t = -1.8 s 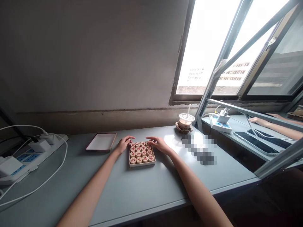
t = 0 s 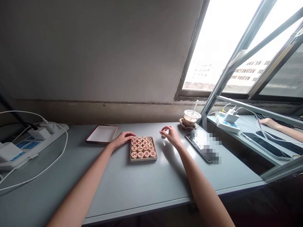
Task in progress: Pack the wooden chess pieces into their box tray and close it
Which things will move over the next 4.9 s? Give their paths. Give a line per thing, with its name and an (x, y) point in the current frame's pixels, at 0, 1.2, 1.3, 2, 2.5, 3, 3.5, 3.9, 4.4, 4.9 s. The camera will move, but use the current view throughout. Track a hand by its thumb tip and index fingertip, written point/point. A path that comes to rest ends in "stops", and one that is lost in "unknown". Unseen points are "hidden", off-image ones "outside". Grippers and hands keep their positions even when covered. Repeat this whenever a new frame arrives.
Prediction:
round wooden chess piece, red character: (153, 154) (153, 154) (153, 154) (153, 148) (159, 148) (161, 134) hidden hidden hidden hidden
round wooden chess piece, red character: (144, 139) (144, 139) (144, 139) (144, 139) (144, 139) (144, 139) (145, 136) (165, 133) hidden hidden
right hand: (160, 132)/(161, 133) (152, 149)/(152, 146) (152, 149)/(152, 145) (154, 147)/(153, 146) (159, 151)/(158, 146) (158, 135)/(159, 135) (146, 138)/(146, 135) (163, 131)/(162, 128) (165, 143)/(168, 130) (160, 135)/(165, 124)

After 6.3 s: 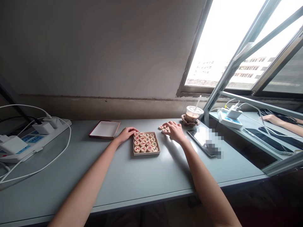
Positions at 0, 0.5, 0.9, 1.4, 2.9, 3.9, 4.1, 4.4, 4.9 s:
round wooden chess piece, red character: (147, 139) (149, 138) (170, 132) hidden hidden hidden hidden hidden hidden
right hand: (164, 131)/(163, 128) (151, 145)/(147, 142) (167, 136)/(168, 132) (157, 143)/(156, 140) (167, 129)/(163, 126) (149, 137)/(143, 136) (150, 137)/(145, 135) (146, 136)/(140, 134) (144, 136)/(142, 133)

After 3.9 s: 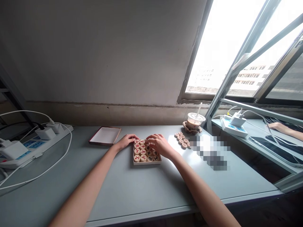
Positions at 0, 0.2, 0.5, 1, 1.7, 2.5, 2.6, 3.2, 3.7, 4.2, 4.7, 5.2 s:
round wooden chess piece, red character: (143, 147) (143, 147) (143, 147) (143, 147) (143, 147) (162, 141) (169, 139) hidden hidden hidden hidden hidden
round wooden chess piece, red character: (143, 152) (143, 152) (143, 152) (143, 152) (143, 152) (143, 152) (143, 152) (143, 152) (143, 151) (164, 142) hidden hidden
round wooden chess piece, red character: (143, 158) (143, 158) (143, 158) (143, 158) (143, 158) (143, 158) (143, 158) (143, 158) (143, 158) (143, 158) (143, 158) (155, 145)
right hand: (149, 144)/(144, 142) (150, 144)/(145, 142) (147, 143)/(140, 141) (144, 143)/(142, 140) (172, 135)/(171, 130) (162, 141)/(164, 140) (171, 139)/(172, 138) (176, 138)/(173, 141) (148, 155)/(141, 152) (164, 145)/(164, 143) (152, 155)/(147, 147) (154, 150)/(152, 148)

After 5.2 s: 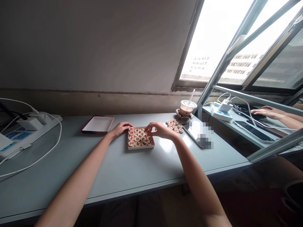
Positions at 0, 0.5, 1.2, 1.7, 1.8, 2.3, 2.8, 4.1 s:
round wooden chess piece, red character: (149, 131) (170, 127) hidden hidden hidden hidden hidden hidden
round wooden chess piece, red character: (132, 134) (132, 134) (132, 134) (132, 134) (132, 134) (133, 133) (153, 126) hidden
right hand: (148, 135)/(146, 134) (170, 131)/(168, 128) (132, 129)/(132, 126) (160, 121)/(160, 117) (150, 124)/(148, 120) (135, 138)/(130, 136) (152, 129)/(151, 127) (143, 129)/(141, 127)

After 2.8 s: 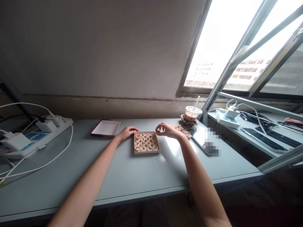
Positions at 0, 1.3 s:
right hand: (158, 134)/(157, 132) (149, 134)/(147, 132)

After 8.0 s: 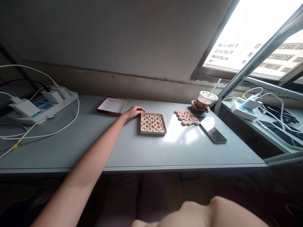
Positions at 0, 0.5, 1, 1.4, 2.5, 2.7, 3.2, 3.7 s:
round wooden chess piece, black character: (159, 117) (159, 117) (159, 117) (161, 117) (171, 113) hidden hidden hidden
round wooden chess piece, black character: (160, 121) (160, 121) (160, 121) (160, 121) (160, 121) (160, 121) (162, 120) (173, 116)

